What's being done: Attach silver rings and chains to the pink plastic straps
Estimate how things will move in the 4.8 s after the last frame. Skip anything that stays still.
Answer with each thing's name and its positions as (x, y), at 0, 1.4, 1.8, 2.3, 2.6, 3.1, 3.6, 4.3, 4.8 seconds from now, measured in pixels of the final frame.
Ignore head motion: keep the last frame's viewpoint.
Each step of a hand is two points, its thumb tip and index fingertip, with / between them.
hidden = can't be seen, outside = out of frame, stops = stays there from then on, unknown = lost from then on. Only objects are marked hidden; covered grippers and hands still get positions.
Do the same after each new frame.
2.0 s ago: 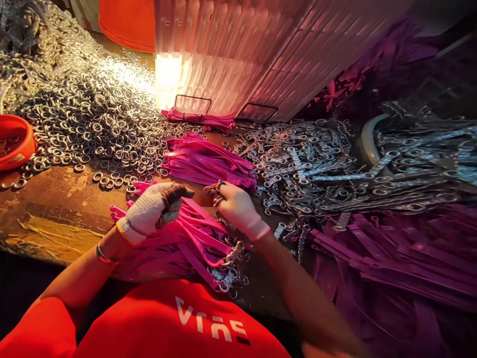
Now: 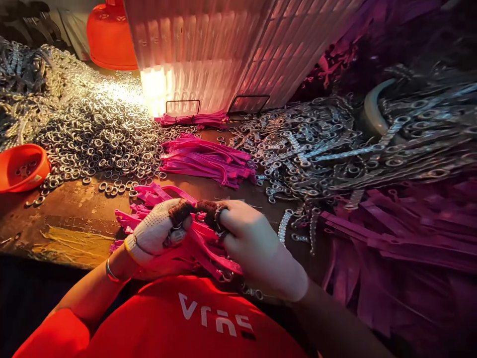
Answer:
pink plastic strap: (198, 219) (190, 225) hidden hidden hidden hidden hidden hidden hidden
handful of silver rings: (171, 235) hidden (171, 213) (181, 232) (182, 236) (183, 243) (176, 249) (188, 226) hidden
short silver chain link: (200, 209) (231, 232) hidden hidden hidden hidden hidden hidden hidden
short silver chain link: hidden hidden (274, 184) (243, 206) (206, 219) (211, 218) (209, 240) (212, 205) (235, 209)
left hand: (194, 202)/(189, 220) (164, 211)/(170, 216) (195, 200)/(196, 199) (212, 211)/(214, 222) (213, 230)/(210, 231) (216, 220)/(207, 231) (212, 233)/(201, 244) (214, 195)/(208, 208) (232, 182)/(229, 178)
right hand: (222, 224)/(212, 229) (233, 240)/(232, 232) (278, 193)/(273, 191) (249, 199)/(242, 190) (214, 223)/(200, 212) (215, 226)/(204, 216) (219, 236)/(210, 233) (219, 215)/(211, 210) (237, 210)/(230, 208)

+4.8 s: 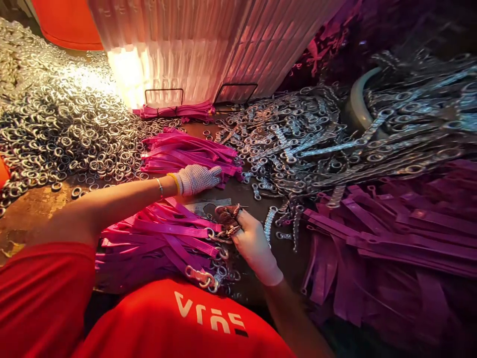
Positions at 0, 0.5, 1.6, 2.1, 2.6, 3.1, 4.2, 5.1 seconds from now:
pink plastic strap: (195, 167) (177, 171) (163, 191) hidden hidden hidden hidden hidden
handful of silver rings: hidden hidden hidden (170, 215) (173, 236) (181, 239) (169, 236) hidden
short silver chain link: (219, 215) (214, 204) (196, 216) hidden hidden hidden hidden hidden
short silver chain link: hidden hidden hidden hidden (258, 190) (227, 207) (209, 215) (199, 217)
left hand: (216, 183)/(214, 178) (216, 193)/(206, 198) (189, 225)/(193, 228) (185, 186)/(193, 201) (198, 213)/(197, 224) (203, 222)/(204, 216) (190, 214)/(190, 224) (200, 225)/(187, 239)
right hand: (221, 216)/(214, 213) (229, 217)/(214, 204) (206, 230)/(204, 225) (266, 188)/(263, 185) (264, 194)/(262, 191) (240, 204)/(232, 196) (218, 223)/(215, 211) (220, 239)/(198, 220)

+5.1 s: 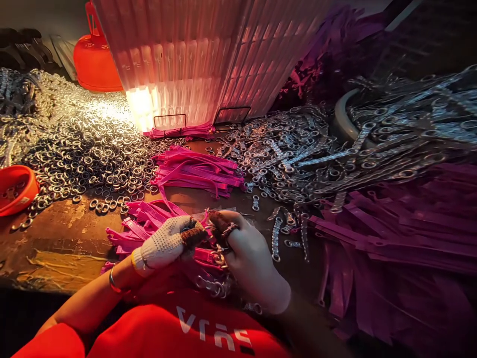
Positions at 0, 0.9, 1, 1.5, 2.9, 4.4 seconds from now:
pink plastic strap: hidden (199, 177) (198, 176) (167, 194) hidden hidden
short silver chain link: (206, 221) (237, 211) (234, 209) (205, 213) hidden hidden
short silver chain link: hidden hidden hidden hidden (249, 188) (226, 224)
left hand: (208, 226)/(197, 241) (217, 195)/(218, 193) (216, 195)/(217, 194) (207, 213)/(195, 225) (200, 201)/(210, 216) unknown
right hand: (228, 243)/(206, 224) (243, 214)/(232, 208) (240, 216)/(228, 207) (218, 231)/(210, 228) (255, 202)/(253, 198) (231, 228)/(220, 221)

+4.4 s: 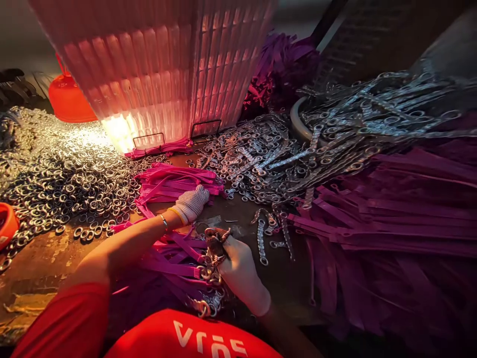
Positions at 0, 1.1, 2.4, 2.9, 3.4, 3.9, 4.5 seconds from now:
pink plastic strap: hidden hidden hidden hidden hidden (191, 227) (192, 245)
handful of silver rings: hidden hidden (161, 248) hidden hidden hidden (162, 229)
short silver chain link: (208, 238) (184, 235) hidden hidden hidden hidden hidden
short silver chain link: hidden hidden (262, 202) (177, 241) (185, 255) (210, 220) (202, 226)
right hand: (213, 242)/(203, 236) (203, 250)/(192, 245) (264, 202)/(263, 203) (186, 257)/(170, 243) (199, 266)/(181, 242) (213, 213)/(210, 214) unknown

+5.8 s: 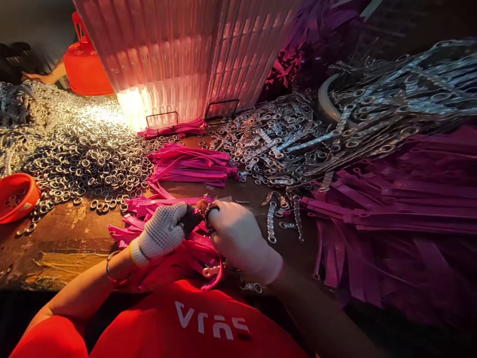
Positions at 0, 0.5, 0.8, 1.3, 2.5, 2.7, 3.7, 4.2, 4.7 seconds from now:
pink plastic strap: (217, 274) (200, 248) (194, 249) (185, 199) hidden hidden hidden hidden hidden
pink plastic strap: hidden hidden hidden hidden hidden hidden (186, 174) (184, 192) (182, 236)
handful of silver rings: hidden hidden hidden (150, 210) (176, 233) (172, 236) (170, 221) (168, 216) (151, 213)
short silver chain link: (200, 210) (202, 214) (205, 223) hidden hidden hidden hidden hidden hidden
short silver chain link: hidden hidden hidden (241, 175) (196, 211) (195, 214) (203, 182) (202, 202) (196, 239)
left hand: (199, 217)/(189, 228) (198, 223)/(197, 231) (197, 232)/(201, 241) (167, 184)/(173, 192) (192, 204)/(198, 213) (197, 214)/(201, 209) (179, 192)/(181, 192) (178, 187)/(180, 194) (170, 188)/(173, 184)
right hand: (216, 222)/(209, 224) (221, 228)/(211, 223) (214, 237)/(213, 235) (248, 182)/(241, 179) (201, 222)/(188, 204) (200, 218)/(190, 207) (206, 188)/(202, 186) (202, 200)/(201, 206) (208, 248)/(196, 249)

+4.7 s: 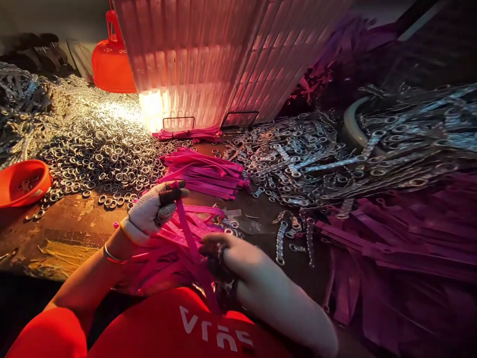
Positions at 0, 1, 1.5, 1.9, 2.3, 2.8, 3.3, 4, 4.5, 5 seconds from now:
pink plastic strap: (191, 244) (214, 277) (216, 282) (188, 232) hidden hidden hidden hidden hidden hidden
pink plastic strap: hidden hidden hidden hidden hidden hidden hidden hidden (182, 183) (183, 198)
handful of silver rings: (161, 216) hidden hidden hidden (176, 199) (177, 223) (176, 233) hidden hidden (169, 216)
short silver chain link: (205, 249) (211, 225) (225, 228) (231, 236) hidden hidden hidden hidden hidden hidden
short silver chain link: hidden hidden hidden hidden hidden (285, 199) (192, 216) (194, 227) (195, 196) (194, 203)
left hand: (183, 193)/(186, 188) (210, 231)/(206, 241) (210, 242)/(213, 250) unknown
right hand: (217, 260)/(204, 259) (232, 242)/(218, 236) (221, 243)/(221, 244) (240, 248)/(238, 243) (292, 200)/(290, 198) (289, 200)/(288, 200) (201, 223)/(188, 216) (197, 237)/(202, 245) (199, 197)/(196, 196) (192, 204)/(198, 212)

